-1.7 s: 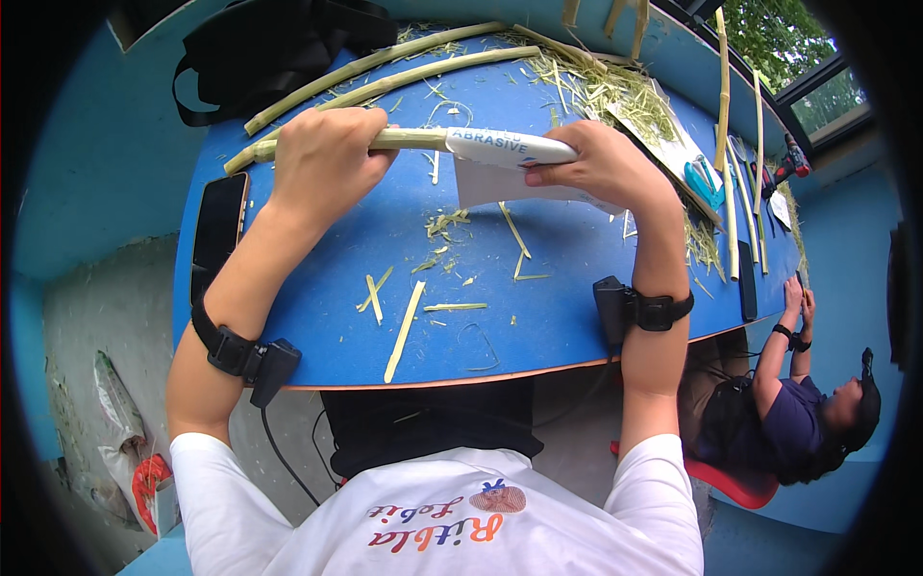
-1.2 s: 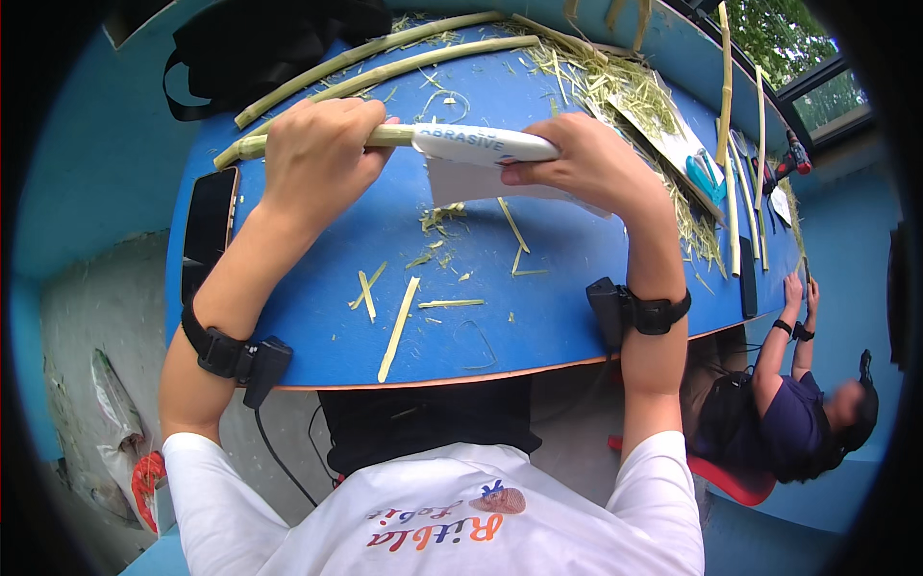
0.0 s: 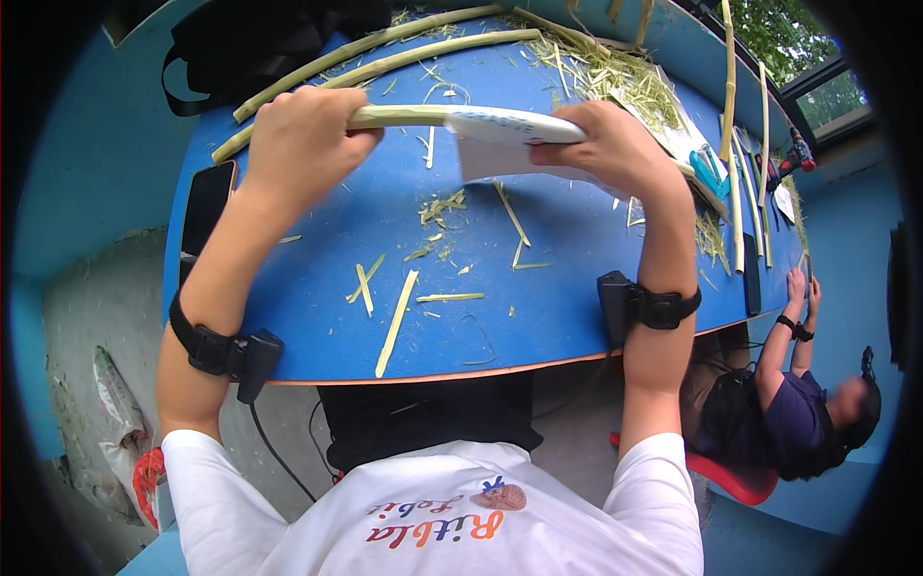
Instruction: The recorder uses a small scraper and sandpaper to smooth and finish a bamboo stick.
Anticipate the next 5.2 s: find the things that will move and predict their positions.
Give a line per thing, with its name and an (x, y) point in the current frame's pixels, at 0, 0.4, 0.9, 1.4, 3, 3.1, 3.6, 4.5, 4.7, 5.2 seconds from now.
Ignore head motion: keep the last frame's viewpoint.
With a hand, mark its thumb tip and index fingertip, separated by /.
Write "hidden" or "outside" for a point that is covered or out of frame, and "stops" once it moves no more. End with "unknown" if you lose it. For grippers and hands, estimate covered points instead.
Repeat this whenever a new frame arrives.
peeled bamboo stick: (423, 115) (427, 111) (451, 109) (406, 122) (469, 99) (468, 94) (428, 99) (421, 106) (464, 87) (461, 87)
folded white sandpaper sheet: (505, 138) (513, 139) (541, 130) (480, 146) (536, 117) (528, 118) (496, 124) (491, 130) (540, 112) (537, 112)
left hand: (372, 127)/(352, 127) (371, 113)/(350, 105) (371, 127)/(341, 132) (407, 135)/(400, 115) (351, 68)/(326, 115) (331, 57)/(310, 101) (403, 104)/(377, 100) (407, 113)/(396, 101) (339, 56)/(339, 92) (327, 57)/(331, 83)
right hand: (545, 159)/(549, 139) (544, 163)/(548, 143) (570, 154)/(574, 134) (511, 174)/(524, 152) (560, 144)/(573, 126) (554, 142)/(566, 124) (529, 147)/(539, 125) (526, 149)/(537, 131) (564, 137)/(572, 119) (561, 143)/(568, 125)

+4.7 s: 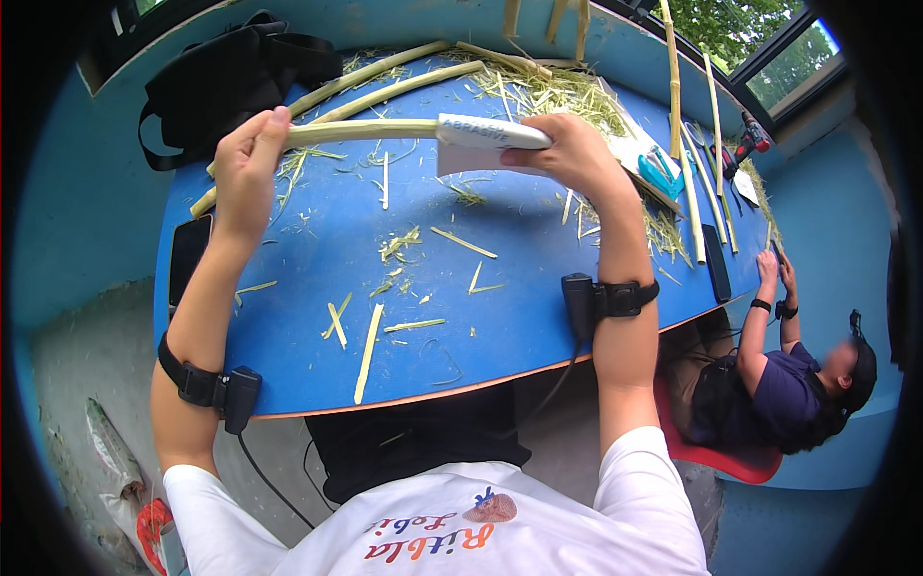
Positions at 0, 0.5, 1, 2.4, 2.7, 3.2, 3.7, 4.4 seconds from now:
peeled bamboo stick: (407, 128) (404, 128) (397, 131) (395, 112) (376, 143) (392, 104) (380, 137) (396, 105)
folded white sandpaper sheet: (485, 141) (481, 141) (468, 146) (507, 135) (450, 158) (528, 126) (452, 154) (490, 124)
left hand: (293, 110)/(296, 144) (283, 112)/(289, 136) (277, 109)/(289, 130) (219, 102)/(235, 118) (331, 123)/(332, 154) (202, 102)/(220, 116) (353, 130)/(352, 145) (221, 80)/(241, 126)
right hand: (509, 162)/(517, 143) (506, 168)/(513, 149) (497, 171)/(503, 149) (530, 161)/(541, 143) (483, 178)/(490, 154) (543, 154)/(549, 136) (485, 174)/(492, 154) (512, 149)/(519, 131)

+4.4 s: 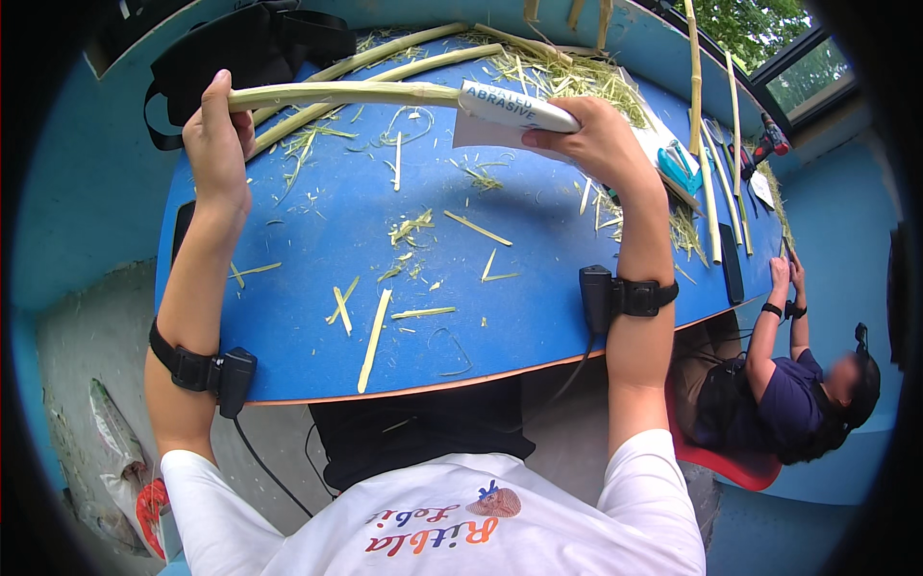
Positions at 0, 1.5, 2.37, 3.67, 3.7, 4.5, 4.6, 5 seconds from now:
peeled bamboo stick: (411, 94) (372, 127) (399, 101) (407, 93) (406, 93) (610, 148) (363, 130) (407, 88)
folded white sandpaper sheet: (508, 114) (450, 137) (479, 117) (508, 118) (509, 117) (436, 155) (439, 142) (508, 111)
left hand: (223, 70)/(245, 117) (323, 82)/(305, 148) (279, 67)/(282, 127) (233, 64)/(251, 102) (231, 65)/(250, 101) (379, 126)/(357, 196) (343, 94)/(328, 172) (229, 62)/(248, 93)
right hand: (530, 141)/(537, 121) (486, 152)/(509, 137) (510, 141)/(522, 124) (533, 144)/(540, 126) (534, 145)/(540, 126) (469, 170)/(482, 146) (476, 162)/(487, 142) (532, 140)/(539, 123)

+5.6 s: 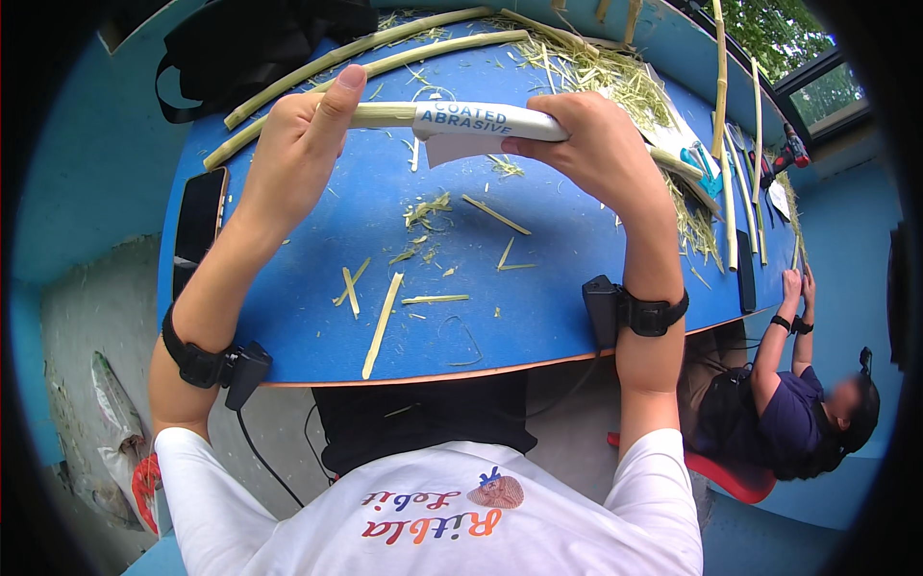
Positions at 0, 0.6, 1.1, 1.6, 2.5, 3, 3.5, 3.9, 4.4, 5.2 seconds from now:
peeled bamboo stick: (398, 114) (425, 95) (400, 111) (390, 124) (384, 119) (426, 80) (393, 110) (372, 129) (409, 74) (358, 120)
folded white sandpaper sheet: (477, 127) (503, 113) (478, 125) (465, 133) (462, 135) (519, 103) (468, 130) (456, 155) (527, 97) (450, 141)
left hand: (362, 73)/(327, 157) (317, 46)/(310, 128) (363, 71)/(333, 146) (381, 95)/(343, 160) (365, 88)/(355, 147) (236, 49)/(260, 76) (326, 67)/(325, 119) (409, 130)/(381, 152) (195, 63)/(218, 94) (388, 114)/(366, 156)
right hand: (514, 148)/(537, 131) (537, 140)/(550, 123) (515, 147)/(531, 130) (505, 152)/(521, 132) (500, 156)/(514, 134) (545, 131)/(552, 114) (509, 149)/(514, 127) (495, 177)/(495, 151) (553, 124)/(566, 112) (492, 162)/(507, 138)

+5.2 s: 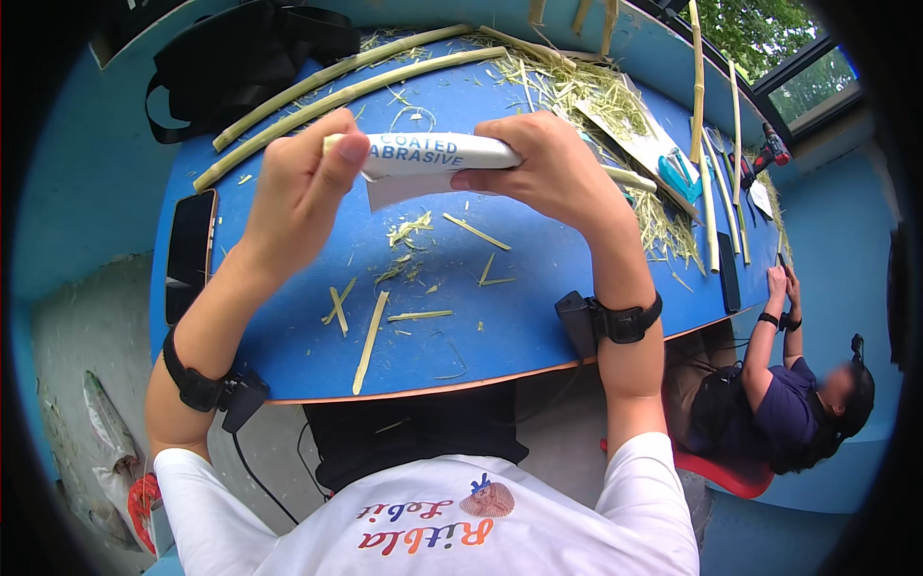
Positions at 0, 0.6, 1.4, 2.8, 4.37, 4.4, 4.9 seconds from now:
peeled bamboo stick: (337, 144) (397, 87) (382, 123) (382, 127) (386, 130) (382, 136) (408, 109)
folded white sandpaper sheet: (428, 160) (509, 109) (461, 134) (453, 144) (461, 138) (457, 142) (485, 123)
left hand: (366, 137)/(347, 179) (204, 69)/(226, 102) (334, 83)/(313, 173) (288, 90)/(308, 139) (346, 124)/(346, 140) (355, 130)/(352, 141) (253, 78)/(280, 125)
right hand: (469, 180)/(484, 155) (531, 132)/(546, 121) (498, 150)/(519, 132) (486, 165)/(503, 146) (492, 163)/(513, 145) (489, 166)/(509, 147) (512, 149)/(530, 134)

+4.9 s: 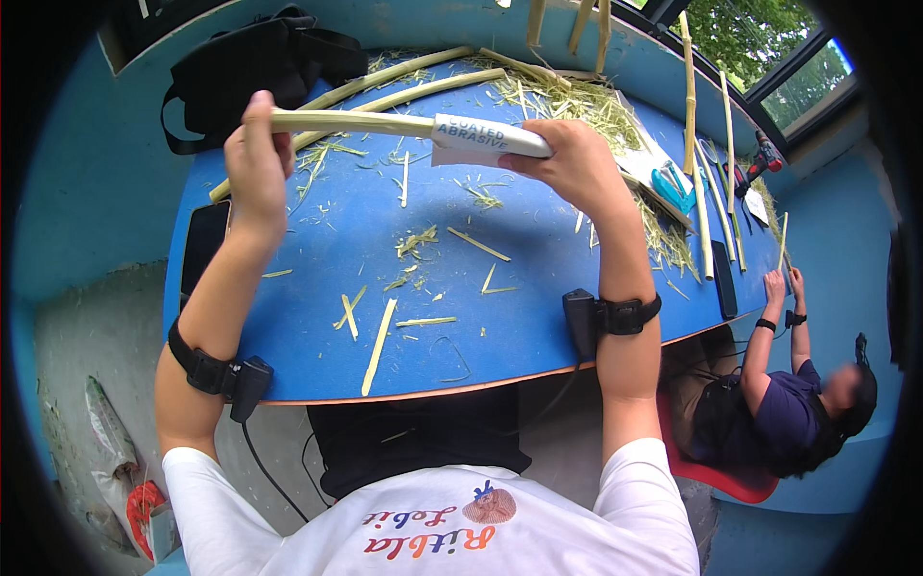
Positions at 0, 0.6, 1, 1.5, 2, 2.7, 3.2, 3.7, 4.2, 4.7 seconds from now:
peeled bamboo stick: (407, 125) (398, 140) (384, 146) (411, 121) (381, 152) (393, 120) (403, 126) (352, 152) (412, 118) (364, 138)
folded white sandpaper sheet: (480, 140) (467, 154) (453, 157) (490, 139) (449, 168) (459, 137) (475, 144) (438, 170) (496, 133) (433, 158)
left hand: (264, 92)/(289, 138) (309, 124)/(331, 141) (349, 133)/(342, 163) (271, 90)/(277, 129) (369, 153)/(363, 151) (368, 95)/(367, 132) (308, 91)/(315, 133) (392, 148)/(369, 157) (222, 94)/(241, 122) (321, 105)/(322, 135)
right hand: (506, 164)/(524, 149) (495, 176)/(511, 161) (482, 176)/(503, 160) (516, 160)/(530, 148) (481, 188)/(490, 170) (488, 164)/(510, 148) (501, 165)/(517, 151) (470, 195)/(482, 176) (521, 159)/(534, 144) (464, 184)/(479, 162)

